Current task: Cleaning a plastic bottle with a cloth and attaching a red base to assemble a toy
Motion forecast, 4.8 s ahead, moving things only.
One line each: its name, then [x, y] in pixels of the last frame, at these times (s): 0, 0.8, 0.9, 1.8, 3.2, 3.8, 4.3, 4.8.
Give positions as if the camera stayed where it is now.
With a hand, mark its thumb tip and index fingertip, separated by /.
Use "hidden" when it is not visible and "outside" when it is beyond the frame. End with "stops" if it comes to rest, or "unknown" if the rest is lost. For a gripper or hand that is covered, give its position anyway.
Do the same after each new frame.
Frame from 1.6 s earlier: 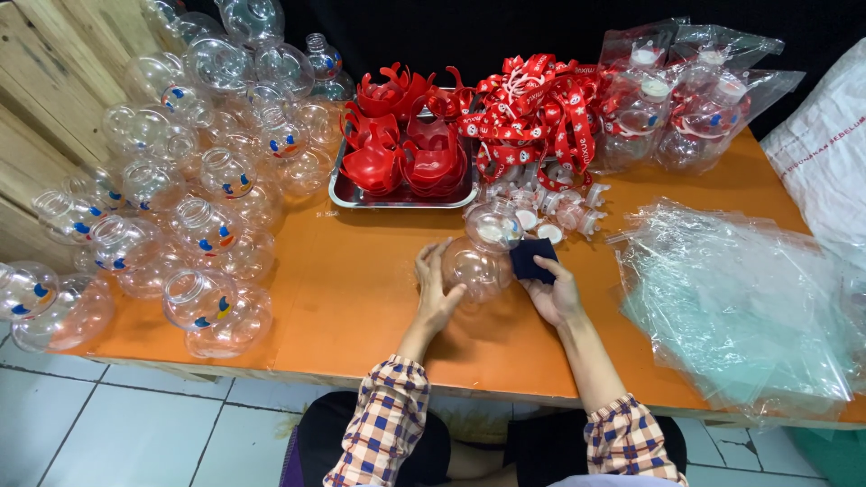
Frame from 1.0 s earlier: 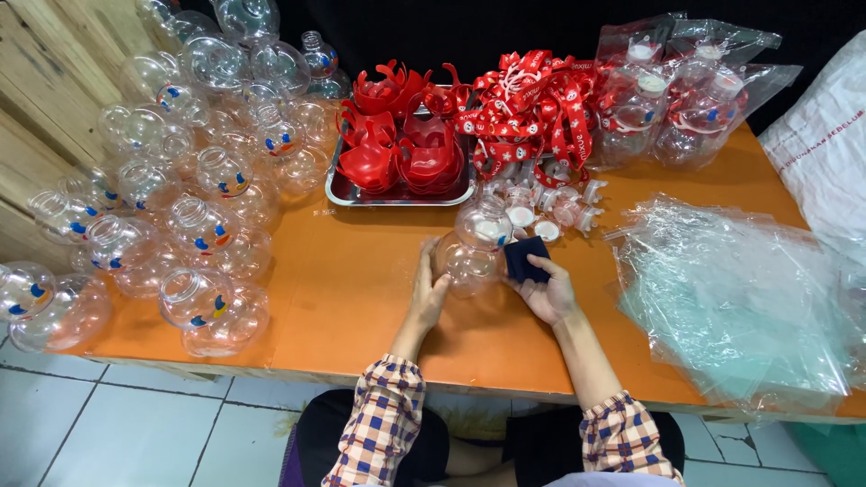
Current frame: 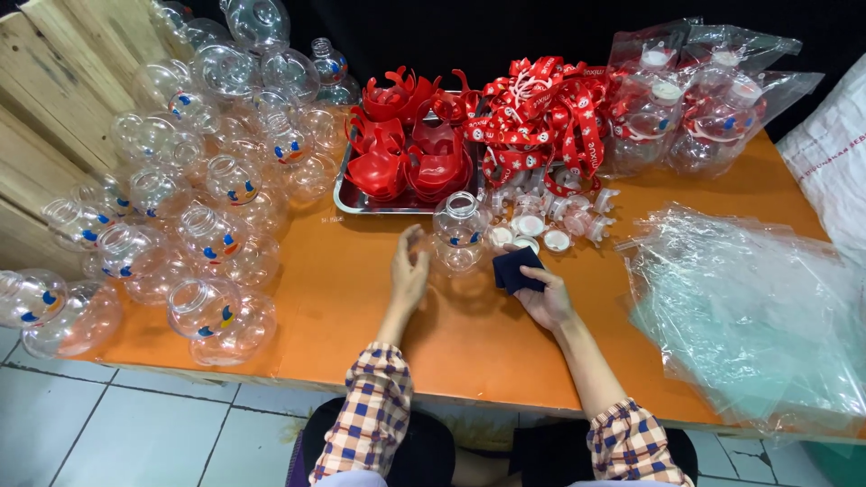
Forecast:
clear duck-shaped plastic bottle: [459, 238] [459, 238] [459, 238] [459, 238] [459, 238] [451, 238] [437, 235] [437, 234]
dark blue cloth: [518, 271] [530, 264] [530, 264] [534, 263] [554, 261] [552, 258] [565, 257] [572, 263]
red plastic base: [438, 166] [439, 170] [439, 170] [433, 234] [509, 302] stops
left hand: [424, 256]/[418, 227] [436, 200]/[441, 192] [439, 197]/[444, 191] [418, 284]/[424, 276] [509, 337]/[509, 313] [473, 269]/[423, 230] [461, 263]/[407, 234] [492, 300]/[489, 287]
right hand: [514, 267]/[510, 251] [528, 262]/[525, 245] [528, 262]/[525, 245] [532, 259]/[533, 247] [550, 255]/[553, 260] [549, 258]/[551, 251] [561, 257]/[567, 252] [579, 265]/[582, 256]

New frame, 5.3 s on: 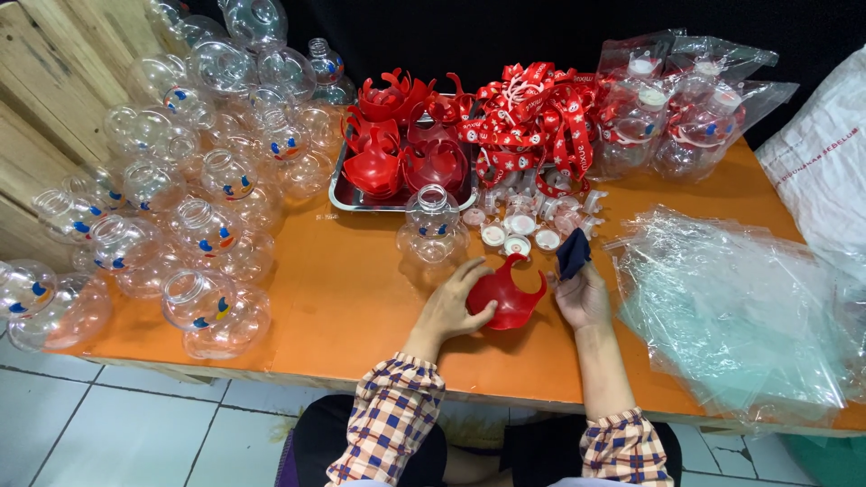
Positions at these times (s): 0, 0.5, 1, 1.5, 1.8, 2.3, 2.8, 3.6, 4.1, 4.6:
dark blue cloth: [572, 253] [522, 289] [507, 307] [509, 306] [507, 304] [503, 307] [508, 308] [492, 296] [482, 300] [482, 299]
left hand: [494, 306]/[492, 270] [488, 297]/[482, 285] [487, 293]/[482, 285] [515, 339]/[498, 263] [510, 328]/[491, 259] [506, 326]/[488, 257] [504, 324]/[487, 258] [504, 328]/[485, 261] [493, 324]/[481, 262] [496, 322]/[481, 262]
right hand: [578, 256]/[583, 259] [504, 323]/[504, 310] [491, 334]/[492, 301] [506, 321]/[506, 285] [503, 332]/[501, 303] [499, 330]/[497, 301] [502, 323]/[498, 306] [492, 315]/[491, 291] [484, 317]/[477, 292] [479, 310]/[477, 283]

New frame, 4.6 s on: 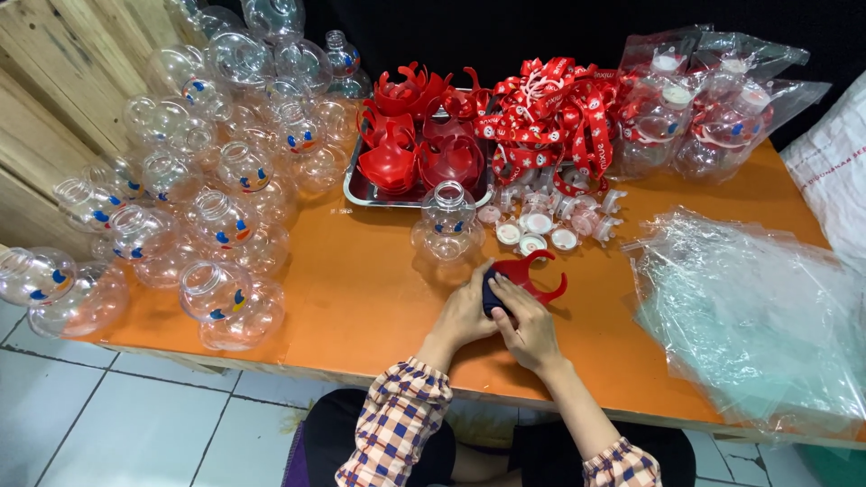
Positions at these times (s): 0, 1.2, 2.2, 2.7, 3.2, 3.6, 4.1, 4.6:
dark blue cloth: [494, 298] [507, 295] [514, 297] [519, 312] [508, 307] [503, 286] [505, 286] [515, 289]
right hand: [491, 309]/[489, 282] [499, 310]/[503, 283] [507, 323]/[510, 291] [515, 338]/[508, 298] [522, 330]/[507, 301] [513, 319]/[499, 290] [514, 326]/[497, 295] [522, 318]/[514, 290]

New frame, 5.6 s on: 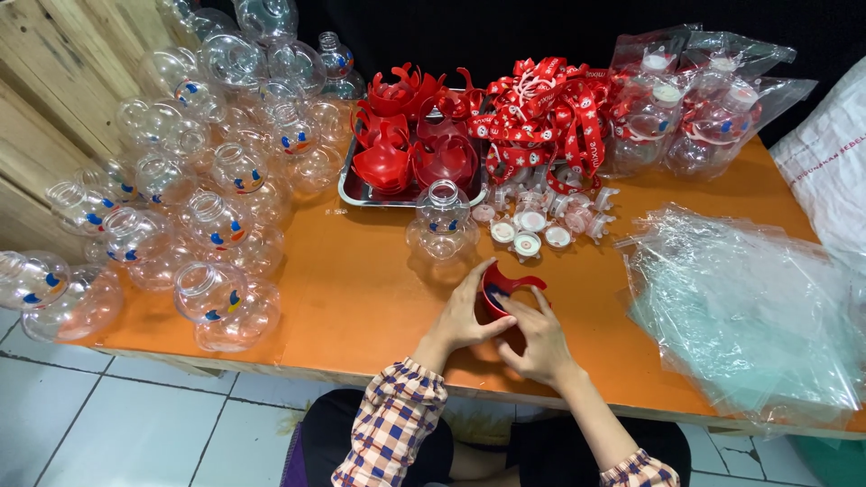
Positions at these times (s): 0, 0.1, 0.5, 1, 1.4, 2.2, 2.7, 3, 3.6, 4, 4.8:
dark blue cloth: [495, 296] [501, 288] [508, 307] [516, 314] [565, 316] [575, 299] [585, 301] [540, 301] [521, 300] [540, 295] [555, 290]
red plastic base: [505, 295] [507, 296] [507, 293] [509, 293] [506, 285] [523, 296] [503, 287] [502, 293] [498, 292] [511, 300] [517, 306]
left hand: [513, 324]/[495, 259] [514, 326]/[493, 262] [513, 321]/[487, 263] [515, 327]/[489, 270] [508, 311]/[476, 257] [519, 323]/[506, 279] [473, 268]/[483, 278] [483, 274]/[488, 258] [491, 279]/[487, 256] [527, 335]/[498, 267] [524, 349]/[509, 271]
right hand: [497, 344]/[494, 299] [494, 339]/[497, 283] [505, 324]/[500, 301] [508, 330]/[494, 305] [560, 316]/[555, 303] [559, 296]/[564, 284] [591, 291]/[587, 286] [532, 303]/[532, 282] [520, 318]/[512, 276] [542, 310]/[532, 273] [559, 292]/[548, 289]

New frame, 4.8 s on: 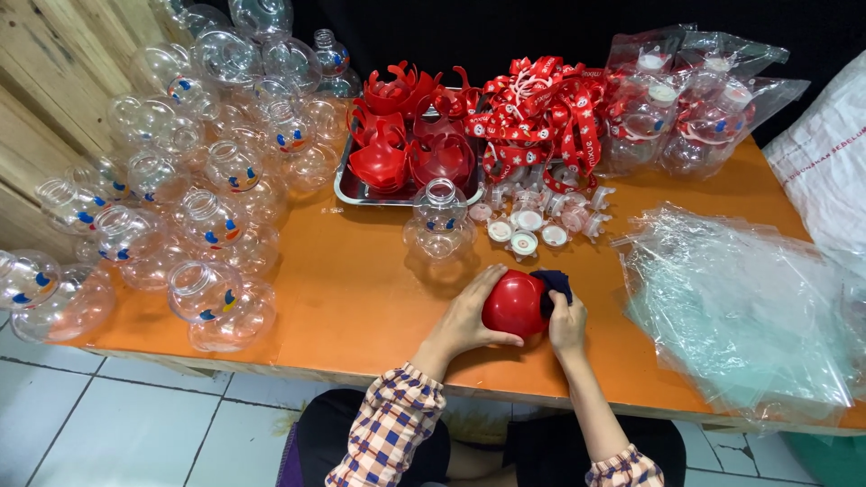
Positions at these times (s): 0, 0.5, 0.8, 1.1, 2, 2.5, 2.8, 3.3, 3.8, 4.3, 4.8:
dark blue cloth: [552, 288] [529, 293] [496, 318] [531, 296] [493, 318] [488, 307] [496, 266] [483, 290] [478, 282] [485, 271] [508, 292]
red plastic base: [516, 304] [509, 301] [506, 290] [501, 290] [508, 290] [505, 289] [497, 293] [502, 290] [513, 294] [507, 300] [502, 291]
left hand: [522, 348]/[507, 270] [522, 340]/[499, 269] [503, 318]/[488, 260] [518, 320]/[487, 260] [497, 320]/[486, 267] [485, 331]/[478, 268] [514, 327]/[482, 266] [511, 328]/[484, 268] [516, 332]/[487, 270] [518, 334]/[490, 271] [513, 328]/[486, 272]
right hand: [557, 290]/[546, 287] [534, 309]/[517, 275] [498, 331]/[479, 311] [528, 305]/[524, 271] [493, 335]/[477, 301] [485, 325]/[474, 290] [494, 272]/[489, 255] [484, 302]/[476, 277] [477, 289]/[479, 276] [483, 273]/[490, 277] [506, 306]/[496, 273]

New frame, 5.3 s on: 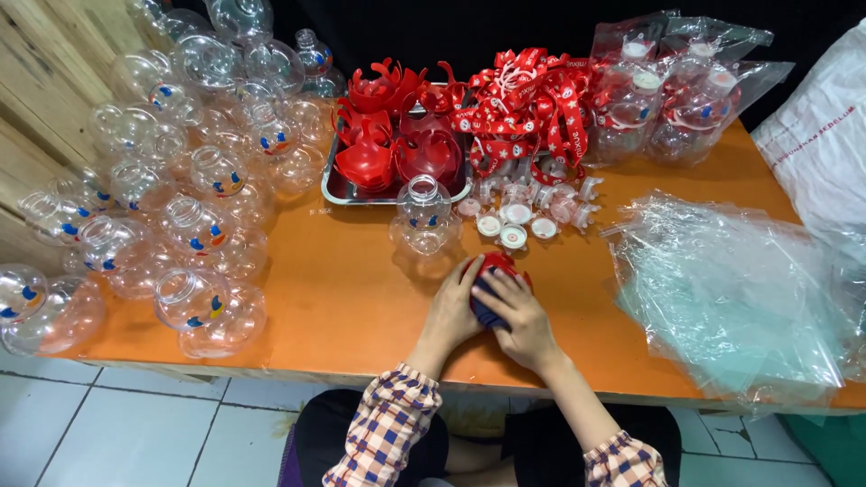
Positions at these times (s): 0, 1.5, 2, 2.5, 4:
dark blue cloth: [489, 306] [527, 282] [498, 300] [526, 287] [505, 300]
left hand: [490, 317]/[481, 257] [509, 328]/[483, 271] stops
right hand: [494, 317]/[473, 289] [523, 283]/[517, 265] [498, 318]/[483, 284] [520, 288]/[522, 263] [493, 317]/[491, 285]

